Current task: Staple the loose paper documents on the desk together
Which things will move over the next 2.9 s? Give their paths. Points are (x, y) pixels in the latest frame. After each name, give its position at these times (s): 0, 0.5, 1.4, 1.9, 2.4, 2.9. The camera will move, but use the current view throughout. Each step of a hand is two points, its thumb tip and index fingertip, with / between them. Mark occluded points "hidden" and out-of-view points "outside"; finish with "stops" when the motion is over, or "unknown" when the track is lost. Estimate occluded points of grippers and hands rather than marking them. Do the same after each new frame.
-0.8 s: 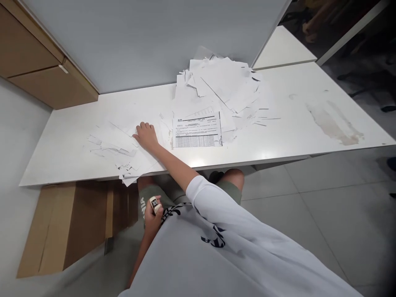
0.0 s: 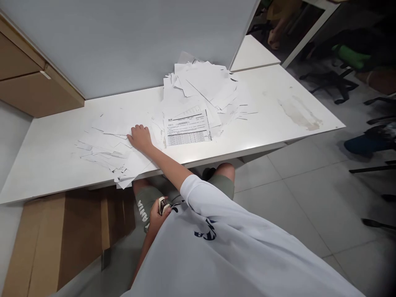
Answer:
small cream stapler: (163, 205) (162, 204) (162, 199) (161, 199) (158, 201) (147, 201)
white sheets with printed box: (121, 125) (121, 125) (121, 125) (121, 125) (113, 123) (112, 136)
left hand: (170, 207)/(167, 199) (169, 206)/(166, 198) (168, 200)/(166, 194) (167, 201)/(166, 194) (164, 203)/(163, 196) (152, 201)/(151, 196)
right hand: (127, 134)/(132, 132) (128, 134)/(132, 133) (127, 135)/(126, 129) (128, 134)/(128, 133) (129, 135)/(129, 128) (135, 147)/(129, 146)

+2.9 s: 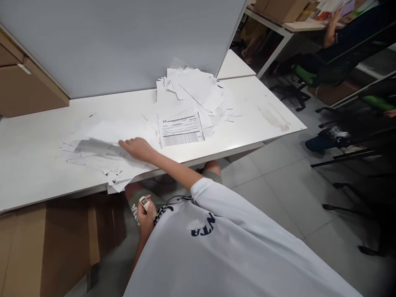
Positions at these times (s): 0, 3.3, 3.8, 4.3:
small cream stapler: (145, 203) hidden (167, 234) (149, 198)
white sheets with printed box: (106, 137) (161, 205) (178, 191) (189, 176)
right hand: (132, 148)/(124, 147) (188, 184)/(179, 177) (202, 175)/(195, 166) (213, 170)/(208, 168)

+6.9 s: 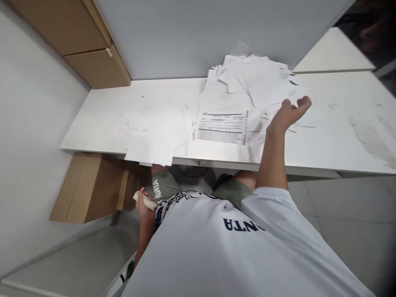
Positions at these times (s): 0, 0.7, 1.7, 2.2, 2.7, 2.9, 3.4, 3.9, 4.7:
small cream stapler: (145, 200) (150, 177) (170, 179) (185, 171) (188, 168) (190, 167) (195, 184) (202, 180) (191, 184)
white sheets with faint print: (152, 140) (148, 140) (186, 145) (209, 155) (197, 166) (212, 165) (206, 167) (215, 180) (226, 164)
left hand: (141, 187)/(146, 189) (153, 168)/(147, 165) (175, 170)/(169, 165) (188, 162)/(183, 164) (186, 160)/(189, 157) (200, 175)/(196, 161) (203, 189)/(200, 173) (209, 194)/(206, 172) (194, 185)/(194, 171)
right hand: (287, 94)/(288, 93) (163, 144)/(171, 134) (219, 151)/(218, 154) (221, 176)/(223, 163) (223, 175)/(218, 170) (223, 169)/(221, 170) (223, 173)/(220, 172) (230, 180)/(225, 174) (251, 159)/(255, 152)

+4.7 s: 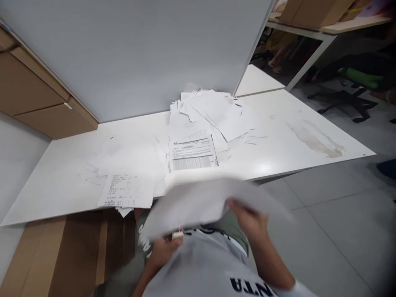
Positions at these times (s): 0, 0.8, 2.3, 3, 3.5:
small cream stapler: (178, 236) (149, 241) (154, 231) (158, 217) (143, 201)
white sheets with faint print: (207, 202) (216, 110) stops
handwritten paper sheets: (127, 188) (127, 188) (185, 190) (187, 184) (162, 184)
left hand: (182, 238)/(179, 215) (144, 232)/(157, 228) (149, 218)/(161, 216) (162, 216)/(160, 210) (150, 200)/(141, 193)
right hand: (229, 191)/(231, 182) (154, 191)/(158, 174) (209, 198)/(209, 192) (212, 195)/(211, 187) (192, 182)/(191, 177)

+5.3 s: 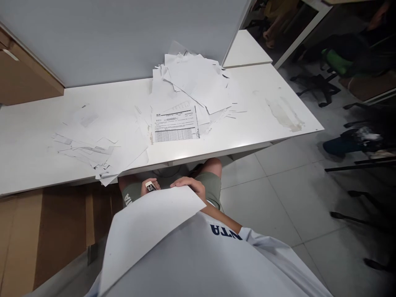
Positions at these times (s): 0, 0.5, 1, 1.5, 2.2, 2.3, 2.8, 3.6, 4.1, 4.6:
small cream stapler: hidden (153, 189) (158, 195) (155, 191) (149, 185) (150, 184) (145, 184) (137, 180) (131, 182) (138, 182)
handwritten paper sheets: (145, 227) (141, 217) (157, 176) (162, 173) (162, 173) (162, 174) (159, 172) (158, 168) (156, 169) (155, 170)
right hand: (180, 193)/(175, 188) (175, 185)/(172, 185) (189, 177)/(185, 174) (183, 181)/(180, 177) (182, 183)/(180, 178) (182, 183)/(179, 178) (181, 181)/(177, 175) stops

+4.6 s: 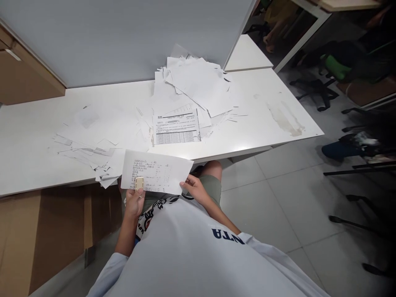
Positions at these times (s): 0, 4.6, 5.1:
small cream stapler: (139, 185) (124, 184) (138, 185)
handwritten paper sheets: (156, 172) (114, 154) (131, 155)
right hand: (180, 182)/(176, 179) (107, 194)/(111, 179) (127, 182)/(130, 169)

